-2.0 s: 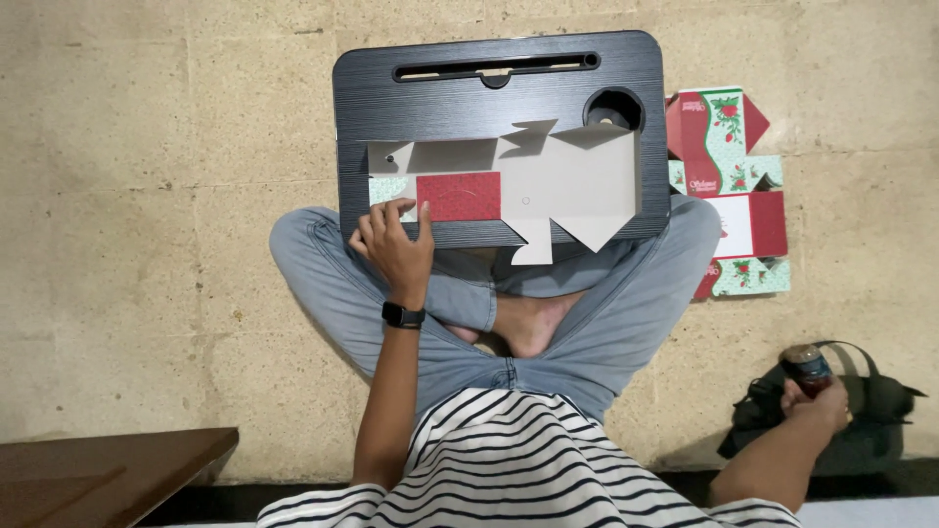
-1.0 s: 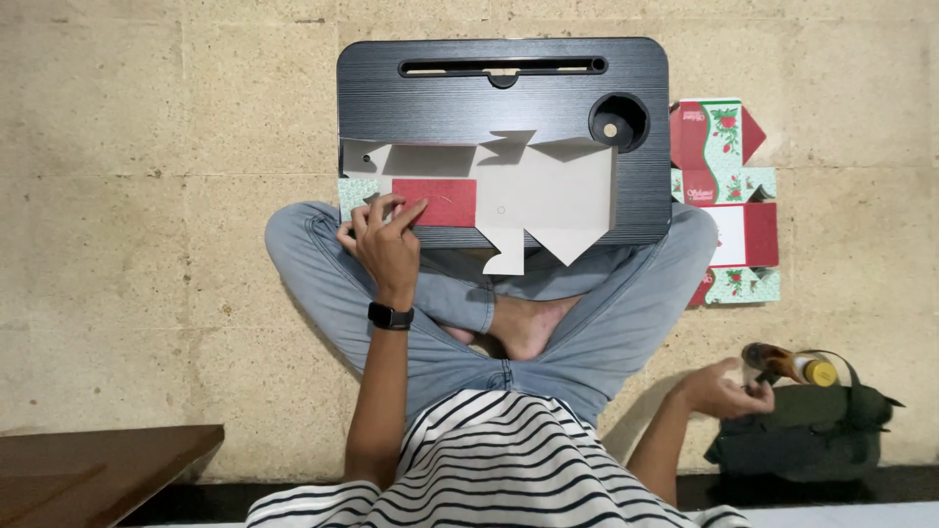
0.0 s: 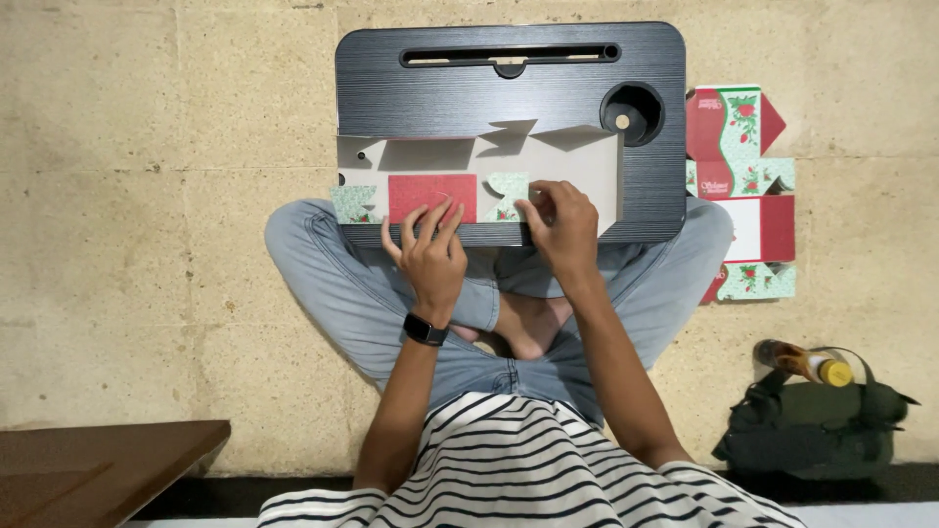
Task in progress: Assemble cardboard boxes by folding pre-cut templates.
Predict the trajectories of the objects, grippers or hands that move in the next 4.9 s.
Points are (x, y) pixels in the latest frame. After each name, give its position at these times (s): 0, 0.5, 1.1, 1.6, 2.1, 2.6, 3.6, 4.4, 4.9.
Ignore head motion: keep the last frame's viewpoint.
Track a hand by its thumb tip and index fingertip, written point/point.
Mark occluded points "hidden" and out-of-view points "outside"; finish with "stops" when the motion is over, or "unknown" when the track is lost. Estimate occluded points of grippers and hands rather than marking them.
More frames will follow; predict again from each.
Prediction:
red and green floral cardboard box: (478, 180) (481, 178) (482, 179) (457, 180) (458, 178) (456, 177) (469, 175) (567, 167) (416, 149)
left hand: (443, 224)/(464, 208) (488, 207)/(464, 216) (488, 208)/(464, 213) (473, 212)/(490, 203) (516, 215)/(495, 214) (520, 210)/(495, 212) (531, 231)/(510, 218) (464, 227)/(454, 213) (414, 261)/(408, 253)
right hand: (516, 203)/(532, 190) (498, 204)/(525, 197) (517, 213)/(541, 204) (528, 262)/(529, 224) (549, 206)/(586, 173) (531, 208)/(604, 184) (603, 198)/(610, 208) (558, 255)/(556, 252) (474, 298)/(470, 281)

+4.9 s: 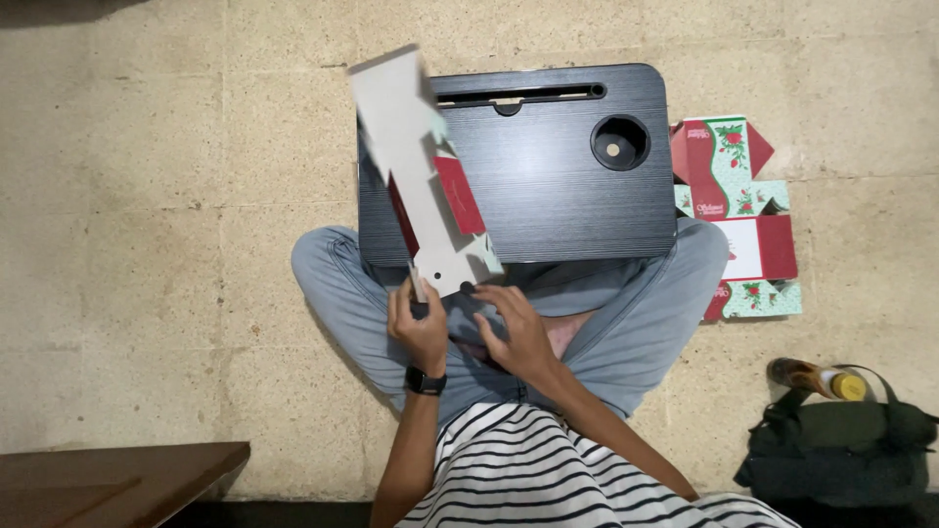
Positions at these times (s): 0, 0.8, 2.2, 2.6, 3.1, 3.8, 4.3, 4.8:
red and green floral cardboard box: (423, 179) (439, 186) (440, 179) (442, 177) (448, 180) (457, 181) (449, 173) (463, 164)
left hand: (422, 281)/(416, 273) (432, 237)/(427, 222) (474, 208)/(478, 213) (480, 210)/(483, 213) (430, 235)/(419, 213) (447, 220)/(428, 210) (474, 219)/(461, 204) (478, 219)/(491, 207)
right hand: (476, 312)/(472, 296) (566, 211)/(560, 209) (543, 207)/(533, 204) (531, 212)/(531, 208) (545, 210)/(542, 213) (545, 209)/(545, 213) (528, 223)/(521, 226) (524, 226)/(520, 226)

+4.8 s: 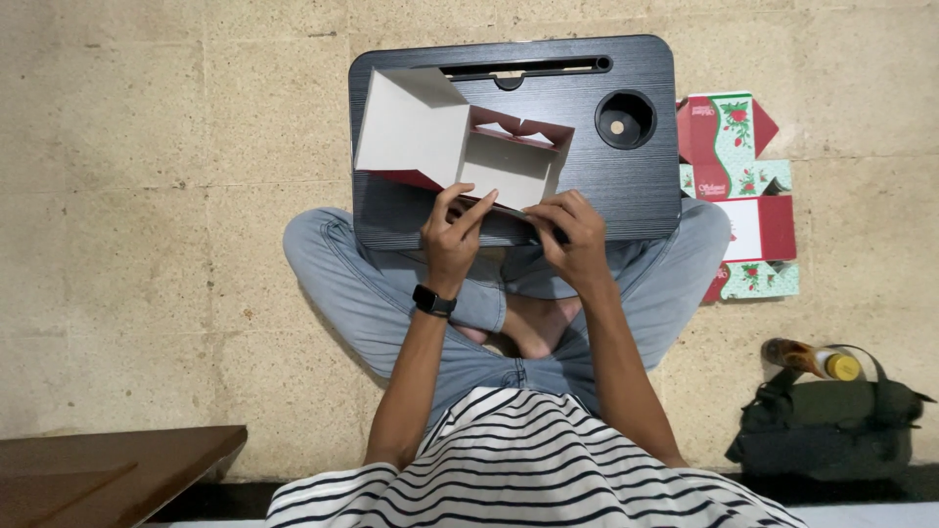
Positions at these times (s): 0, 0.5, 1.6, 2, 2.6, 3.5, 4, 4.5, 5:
red and green floral cardboard box: (465, 145) (518, 117) (548, 134) (550, 146) (551, 154) (547, 154) (547, 154) (548, 152) (547, 131)
left hand: (481, 203)/(495, 191) (503, 252)/(503, 197) (491, 198)/(493, 196) (485, 191)/(489, 191) (490, 197)/(492, 196) (477, 201)/(483, 192) (485, 206)/(472, 208) (489, 203)/(483, 205) (516, 214)/(515, 198)
right hand: (529, 211)/(525, 211) (499, 233)/(501, 204) (535, 194)/(527, 191) (551, 198)/(549, 191) (536, 205)/(512, 200) (536, 203)/(515, 204) (534, 205)/(515, 209) (537, 207)/(517, 216) (544, 197)/(526, 196)

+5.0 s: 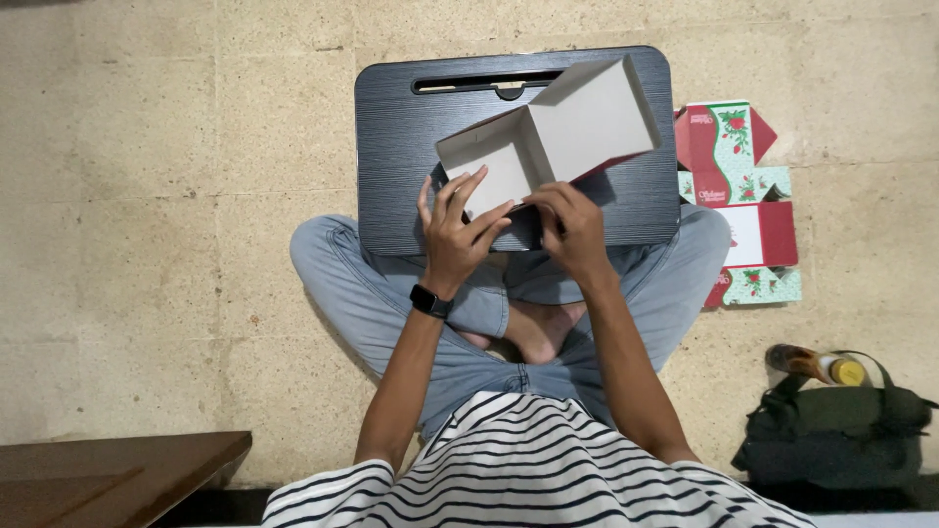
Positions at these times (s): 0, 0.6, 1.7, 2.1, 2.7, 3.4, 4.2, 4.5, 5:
red and green floral cardboard box: (543, 138) (524, 119) (546, 163) (541, 166) (530, 167) (524, 175) (467, 203) (381, 206) (240, 352)
left hand: (513, 218)/(512, 203) (481, 214)/(493, 211) (492, 170)/(500, 147) (494, 207)/(499, 170) (495, 214)/(503, 204) (495, 223)/(497, 203) (508, 249)/(430, 203) (443, 241)/(361, 224) (294, 336)/(236, 375)
right hand: (541, 202)/(523, 201) (551, 170)/(556, 147) (563, 161)/(567, 127) (586, 196)/(574, 138) (569, 198)/(565, 179) (560, 219)/(579, 165) (629, 252)/(652, 236) (713, 283)/(736, 280) (685, 299)/(693, 284)

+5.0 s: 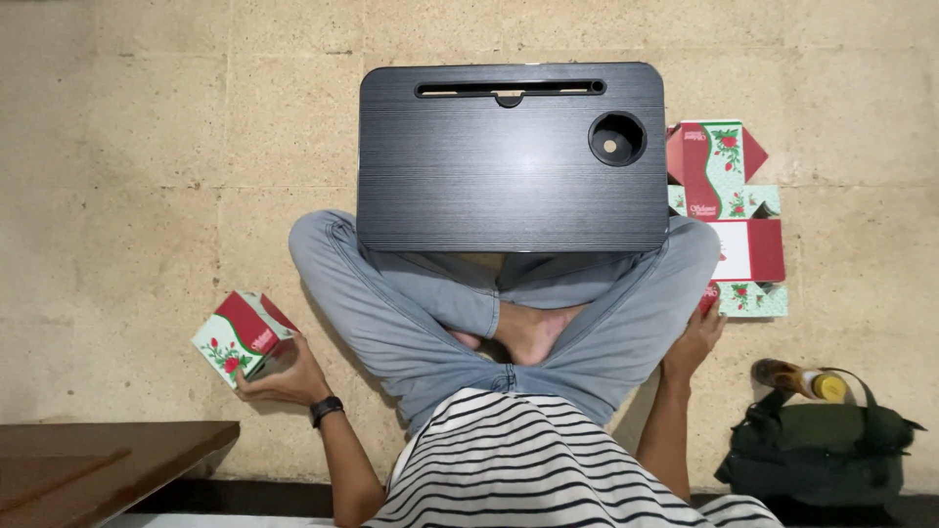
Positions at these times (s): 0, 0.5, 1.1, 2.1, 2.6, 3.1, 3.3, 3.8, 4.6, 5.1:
red and green floral cardboard box: (245, 339) (268, 362) (272, 372) (282, 453) (277, 444) stops
flat red and green floral box template: (723, 221) (726, 223) (745, 231) (722, 201) (731, 202) (746, 207) (747, 205) (750, 206) (758, 210) (812, 154)
left hand: (295, 331)/(236, 367) (313, 364)/(256, 388) (306, 317)/(247, 310) (316, 450)/(286, 402) (331, 380)/(283, 360) (380, 262)/(352, 241) (380, 261)/(357, 243) stops
right hand: (688, 313)/(696, 298) (680, 297)/(700, 279) (685, 289)/(715, 276) (692, 262)/(723, 247) (683, 267)/(729, 249) (752, 292)/(743, 301) (736, 283)/(745, 310) (735, 289)/(755, 309) (763, 284)/(764, 299) (773, 205)/(775, 218)

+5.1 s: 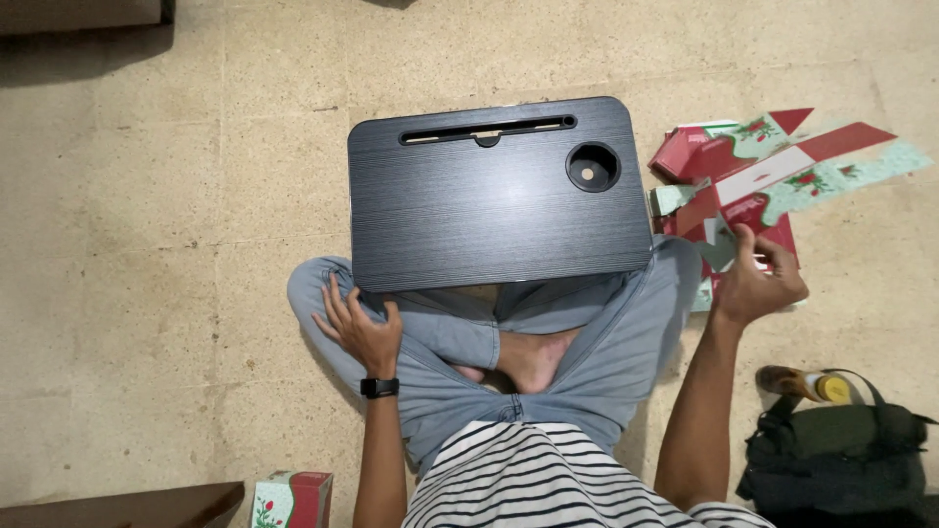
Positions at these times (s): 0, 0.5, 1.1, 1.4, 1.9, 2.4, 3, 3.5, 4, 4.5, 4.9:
flat red and green floral box template: (763, 176) (564, 204) (486, 220) (485, 207) (494, 199) (503, 202) (503, 198) (507, 199) stops
left hand: (384, 305)/(361, 291) (372, 302)/(355, 292) (401, 292)/(389, 275) (377, 240)/(367, 222) (357, 204)/(380, 180) (435, 221)/(430, 187) (427, 211)/(423, 182) (412, 177)/(401, 155) (418, 211)/(399, 195) (419, 235)/(408, 221) (421, 250)/(411, 235)
right hand: (745, 220)/(749, 232) (486, 281)/(493, 284) (479, 263)/(476, 223) (466, 254)/(467, 216) (469, 251)/(469, 212) (482, 236)/(469, 212) (433, 202)/(420, 172) (433, 202)/(424, 172) stops

